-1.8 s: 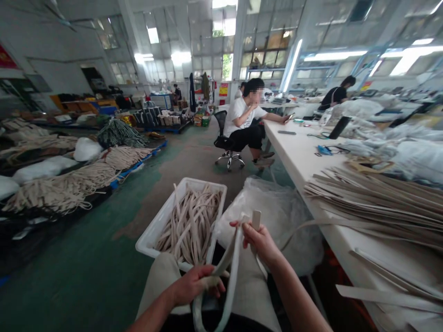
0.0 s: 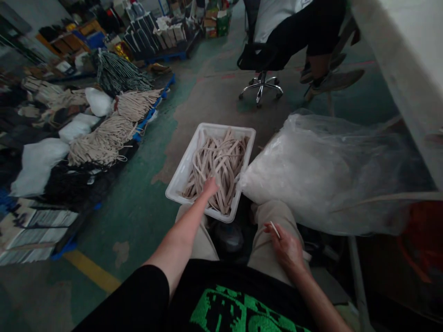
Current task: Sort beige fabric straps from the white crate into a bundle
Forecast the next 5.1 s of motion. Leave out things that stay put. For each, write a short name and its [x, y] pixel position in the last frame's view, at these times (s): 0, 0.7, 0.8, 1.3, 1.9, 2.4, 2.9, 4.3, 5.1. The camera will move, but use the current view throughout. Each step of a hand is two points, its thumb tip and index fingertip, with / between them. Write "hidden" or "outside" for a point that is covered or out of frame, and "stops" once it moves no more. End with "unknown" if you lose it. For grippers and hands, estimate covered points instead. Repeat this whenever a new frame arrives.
flat beige fabric strap: [276, 231] [290, 235] [290, 237] [285, 232] [283, 230] [248, 218] [228, 200] [244, 233] [252, 230]
translucent white strip: hidden [237, 180] [235, 181] [210, 173] [216, 178] [232, 213] [224, 231] [216, 232] [213, 229]
left hand: [218, 186]/[216, 178] [235, 184]/[237, 184] [230, 187]/[231, 189] [188, 178]/[190, 176] [200, 195]/[201, 198] [235, 240]/[235, 237] [240, 280]/[243, 280] [229, 240]/[233, 235] [209, 223]/[215, 221]
right hand: [270, 228]/[265, 226] [277, 229]/[273, 231] [278, 227]/[274, 230] [274, 226]/[270, 229] [272, 222]/[268, 224] [241, 216]/[231, 229] [212, 206]/[210, 211] [223, 240]/[228, 243] [229, 234]/[229, 225]

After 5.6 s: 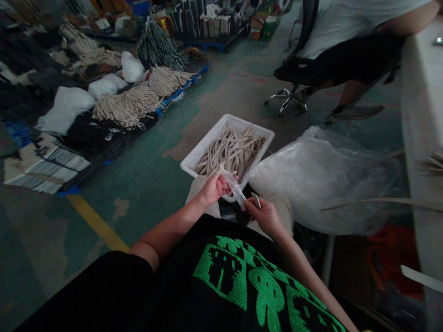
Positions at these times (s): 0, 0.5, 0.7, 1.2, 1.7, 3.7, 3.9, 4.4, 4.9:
flat beige fabric strap: [257, 201] [257, 203] [249, 200] [248, 197] [245, 185] [255, 176] [259, 184] [256, 187] [297, 218]
translucent white strip: [235, 189] [234, 178] [232, 176] [238, 179] [230, 164] [240, 168] [240, 168] [245, 174] [250, 202]
left hand: [226, 170]/[232, 177] [241, 184]/[239, 187] [243, 183]/[241, 186] [248, 191]/[244, 196] [243, 184]/[243, 186] [254, 179]/[253, 180] [248, 174]/[246, 178] [251, 187]/[253, 189] [232, 170]/[239, 171]
right hand: [243, 201]/[244, 209] [245, 201]/[242, 213] [238, 203]/[234, 216] [237, 199]/[234, 214] [251, 193]/[248, 185] [261, 184]/[259, 176] [262, 193]/[259, 183] [260, 191]/[253, 191] [292, 219]/[285, 219]

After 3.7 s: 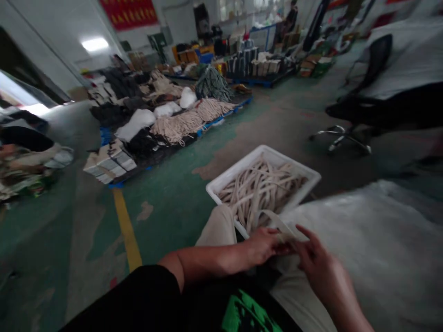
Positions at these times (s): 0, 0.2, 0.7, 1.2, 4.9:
flat beige fabric strap: [291, 234] [296, 250] [291, 252] outside hidden
translucent white strip: [271, 217] [272, 218] [278, 227] [280, 269] hidden
left hand: [289, 238]/[287, 237] [282, 230]/[278, 231] [284, 248]/[285, 250] [260, 213]/[269, 218] unknown
right hand: [299, 250]/[296, 235] [300, 266]/[296, 248] [296, 261]/[286, 256] outside unknown

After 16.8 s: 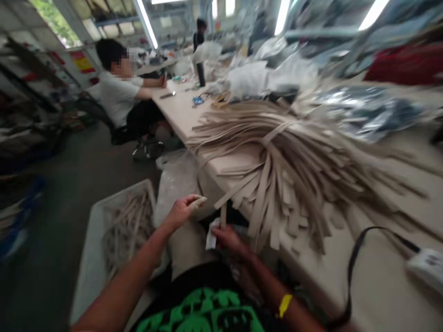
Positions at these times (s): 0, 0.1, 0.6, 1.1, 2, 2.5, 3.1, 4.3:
flat beige fabric strap: [224, 218] [216, 214] [159, 226] [145, 212] [160, 217] [144, 234] [141, 271] [139, 265]
translucent white strip: [212, 235] [204, 234] [154, 246] [145, 242] [158, 233] [140, 266] [124, 265] [121, 268]
left hand: [203, 203]/[204, 201] [181, 224]/[182, 226] [153, 267]/[161, 255] [160, 282]/[175, 262] [125, 270]/[128, 274] [154, 266]/[156, 271] [108, 262]/[114, 267] [116, 260]/[121, 266]
right hand: [209, 232]/[217, 240] [200, 232]/[207, 239] [146, 256]/[161, 256] [135, 243]/[151, 241] [150, 245]/[160, 247] [141, 258]/[152, 261] [133, 292]/[155, 304] [133, 285]/[153, 297]

